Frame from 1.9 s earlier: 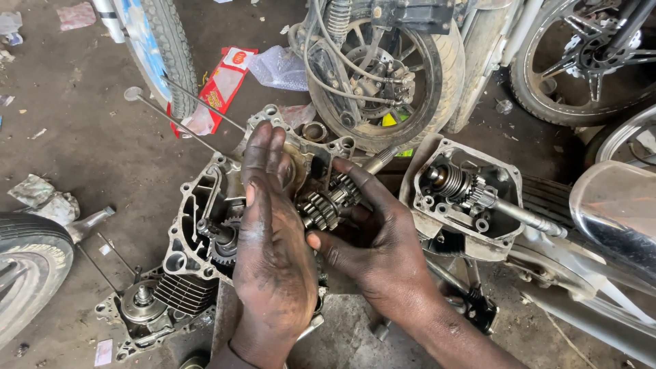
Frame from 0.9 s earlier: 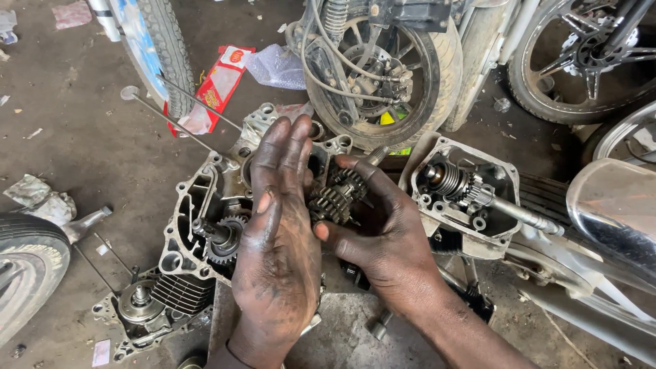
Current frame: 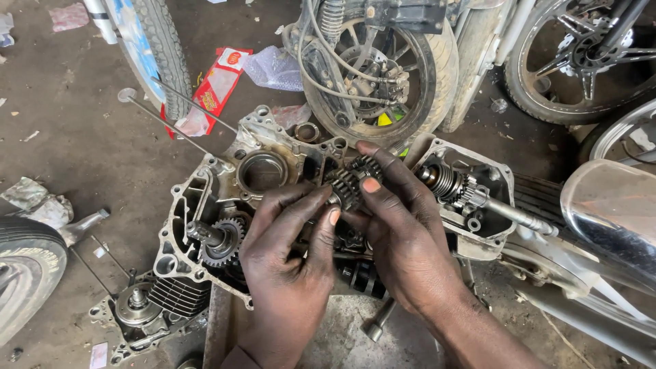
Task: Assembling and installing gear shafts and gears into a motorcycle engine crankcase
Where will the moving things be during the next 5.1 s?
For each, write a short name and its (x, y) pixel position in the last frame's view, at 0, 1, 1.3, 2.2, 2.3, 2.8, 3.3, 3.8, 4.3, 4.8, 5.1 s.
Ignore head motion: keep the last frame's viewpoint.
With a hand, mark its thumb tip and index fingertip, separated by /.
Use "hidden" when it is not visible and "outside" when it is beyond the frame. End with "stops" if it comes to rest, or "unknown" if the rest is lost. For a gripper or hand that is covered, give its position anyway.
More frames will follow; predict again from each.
splined transmission shaft with small gears: (357, 178) (361, 182) (367, 178) (319, 208) (318, 210) (324, 205) (326, 204) (331, 200) (342, 191) (334, 210) (325, 214)
transmission shaft with large perforated gear: (217, 239) (217, 239) (217, 239) (249, 251) (255, 252) (263, 242) (268, 229) (266, 227) (247, 226) (256, 213) (256, 214)
left hand: (332, 210)/(329, 191) (340, 216)/(315, 183) (183, 167)/(182, 160) (250, 212)/(241, 229) (259, 226)/(253, 209) (276, 231)/(284, 203) (288, 223)/(294, 211) (289, 226)/(288, 216) (244, 185)/(252, 183) (220, 172)/(258, 172) (230, 175)/(273, 180)
right hand: (363, 184)/(355, 146) (340, 199)/(358, 151) (346, 199)/(357, 154) (290, 252)/(311, 198) (290, 257)/(309, 200) (298, 247)/(319, 195) (298, 244)/(322, 194) (303, 236)/(327, 189) (318, 230)/(333, 181) (294, 236)/(298, 194) (284, 250)/(287, 189)

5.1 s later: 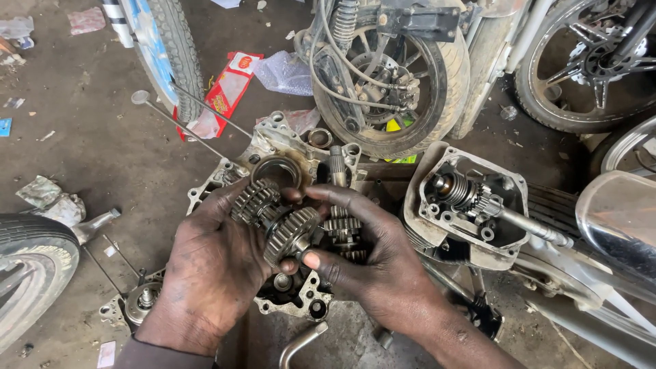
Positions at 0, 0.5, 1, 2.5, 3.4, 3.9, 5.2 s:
splined transmission shaft with small gears: (342, 220) (339, 227) (354, 218) (344, 226) (347, 232) (353, 230) (346, 235)
transmission shaft with large perforated gear: (274, 219) (280, 215) (299, 202) (212, 243) (266, 249) (262, 236) (268, 249)
left hand: (250, 180)/(291, 186) (249, 177)/(266, 168) (316, 238)/(293, 178) (233, 212)/(245, 209) (291, 226)/(298, 228) (280, 215)/(237, 263) (257, 227)/(250, 194)
right hand: (302, 256)/(306, 195) (299, 259)/(307, 217) (312, 249)/(330, 214) (349, 207)/(323, 201) (349, 213)/(323, 205) (357, 214)/(331, 204) (347, 217)/(325, 212)

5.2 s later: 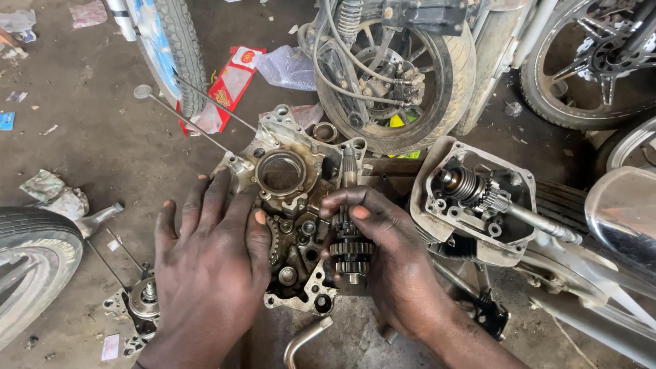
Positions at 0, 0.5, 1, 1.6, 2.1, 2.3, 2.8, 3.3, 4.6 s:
splined transmission shaft with small gears: (350, 229) (348, 230) (346, 228) (355, 220) (366, 211) (382, 204) (378, 184) (366, 182) (348, 202)
transmission shaft with large perforated gear: (271, 242) (249, 241) (249, 241) (249, 241) (273, 238) (282, 237) (296, 273) (315, 287) (325, 284)
aluminium crankcase half with long studs: (277, 215) (277, 215) (277, 215) (273, 216) (275, 209) (270, 205) (273, 212) (257, 209) (262, 205)
left hand: (259, 220)/(252, 186) (262, 215)/(239, 173) (179, 197)/(190, 204) (218, 215)/(228, 208) (227, 211)/(219, 185) (232, 210)/(205, 183) (239, 236)/(220, 199) (268, 248)/(222, 243) (280, 243)/(228, 245)
right hand: (351, 210)/(328, 205) (346, 213)/(325, 204) (346, 210)/(323, 199) (358, 211)/(359, 159) (377, 189)/(347, 172) (398, 180)/(369, 174) (406, 185)/(379, 160) (376, 207)/(384, 162) (380, 192)/(359, 172)

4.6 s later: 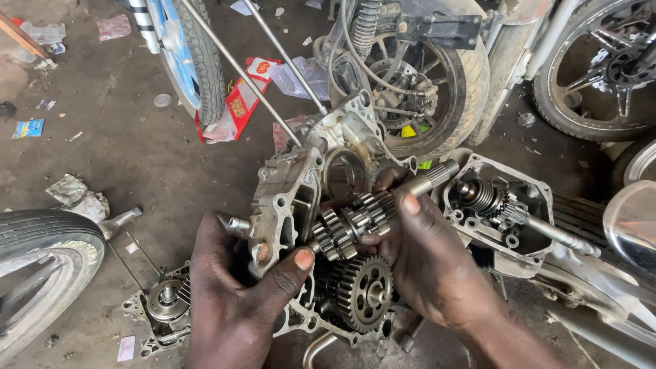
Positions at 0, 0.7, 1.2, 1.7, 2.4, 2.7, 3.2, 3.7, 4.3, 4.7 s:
splined transmission shaft with small gears: (371, 213) (366, 215) (412, 181) (399, 179) (383, 209) (367, 224) (365, 230) (363, 230) (364, 225) (361, 223)
transmission shaft with large perforated gear: (353, 291) (353, 291) (350, 283) (345, 280) (349, 287) (348, 288) (356, 297) stops
aluminium crankcase half with long studs: (310, 217) (312, 216) (325, 217) (316, 218) (318, 220) stops
left hand: (307, 251)/(257, 252) (302, 251)/(255, 252) (294, 249)/(248, 254) (286, 246)/(245, 252) (294, 256)/(254, 252) (294, 256)/(256, 251) (304, 262)/(260, 250) (301, 264)/(257, 252) (303, 264)/(259, 254) (309, 267)/(271, 238)
right hand: (403, 205)/(381, 185) (387, 201)/(372, 184) (455, 152)/(397, 147) (469, 150)/(384, 137) (373, 230)/(373, 238) (348, 248)/(373, 268) (330, 255)/(329, 219) (321, 245)/(314, 223) (318, 241)/(318, 222) (315, 239)/(326, 228)

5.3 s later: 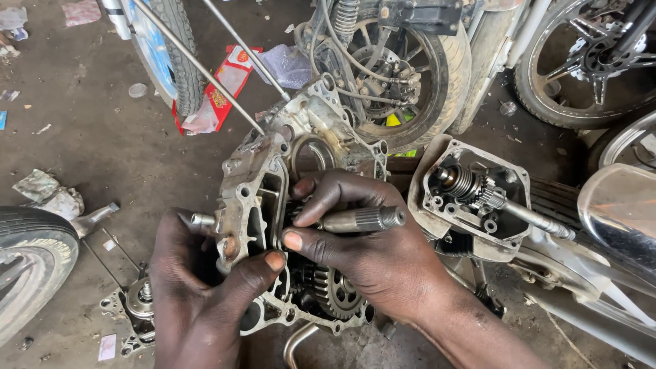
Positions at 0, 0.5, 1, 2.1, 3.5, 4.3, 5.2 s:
splined transmission shaft with small gears: (333, 221) (332, 217) (333, 213) (326, 211) (324, 219) (312, 224) (314, 223)
transmission shaft with large perforated gear: (328, 289) (328, 286) (322, 283) (325, 276) stops
left hand: (277, 258)/(234, 233) (276, 259)/(235, 231) (271, 255)/(227, 240) (265, 254)/(222, 243) (265, 259)/(223, 240) (266, 259)/(227, 232) (259, 254)/(219, 241)
right hand: (283, 236)/(304, 231) (285, 231)/(307, 219) (283, 221)/(306, 217) (296, 228)/(312, 213) (308, 231)/(324, 228) (323, 232)/(343, 225) (340, 241)/(339, 219)

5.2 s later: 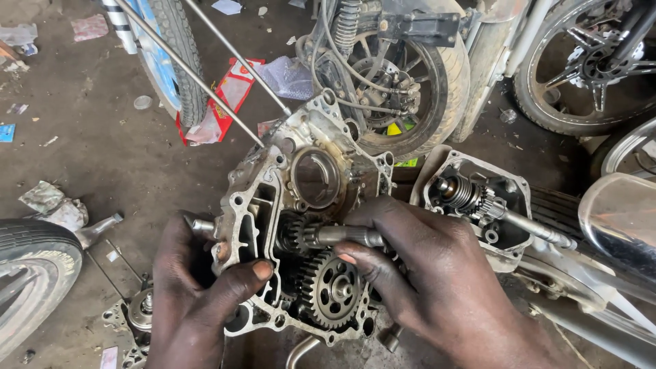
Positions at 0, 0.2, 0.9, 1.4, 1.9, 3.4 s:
splined transmission shaft with small gears: (316, 235) (314, 235) (322, 230) (319, 231) (323, 232) (276, 217)
transmission shaft with large perforated gear: (324, 288) (324, 288) (325, 282) (322, 283) (324, 283) (289, 260)
aluminium crankcase half with long studs: (294, 217) (295, 218) (298, 216) (294, 217) (296, 217) (265, 207)
left hand: (262, 266)/(222, 253) (265, 264)/(235, 240) (261, 263)/(220, 259) (263, 263)/(227, 252) (260, 266)/(220, 258) (219, 228)/(193, 186)
right hand: (342, 253)/(341, 231) (333, 244)/(376, 259) (348, 249)/(348, 219) (357, 255)/(339, 224) (410, 225)/(377, 227) (359, 212)/(361, 152)

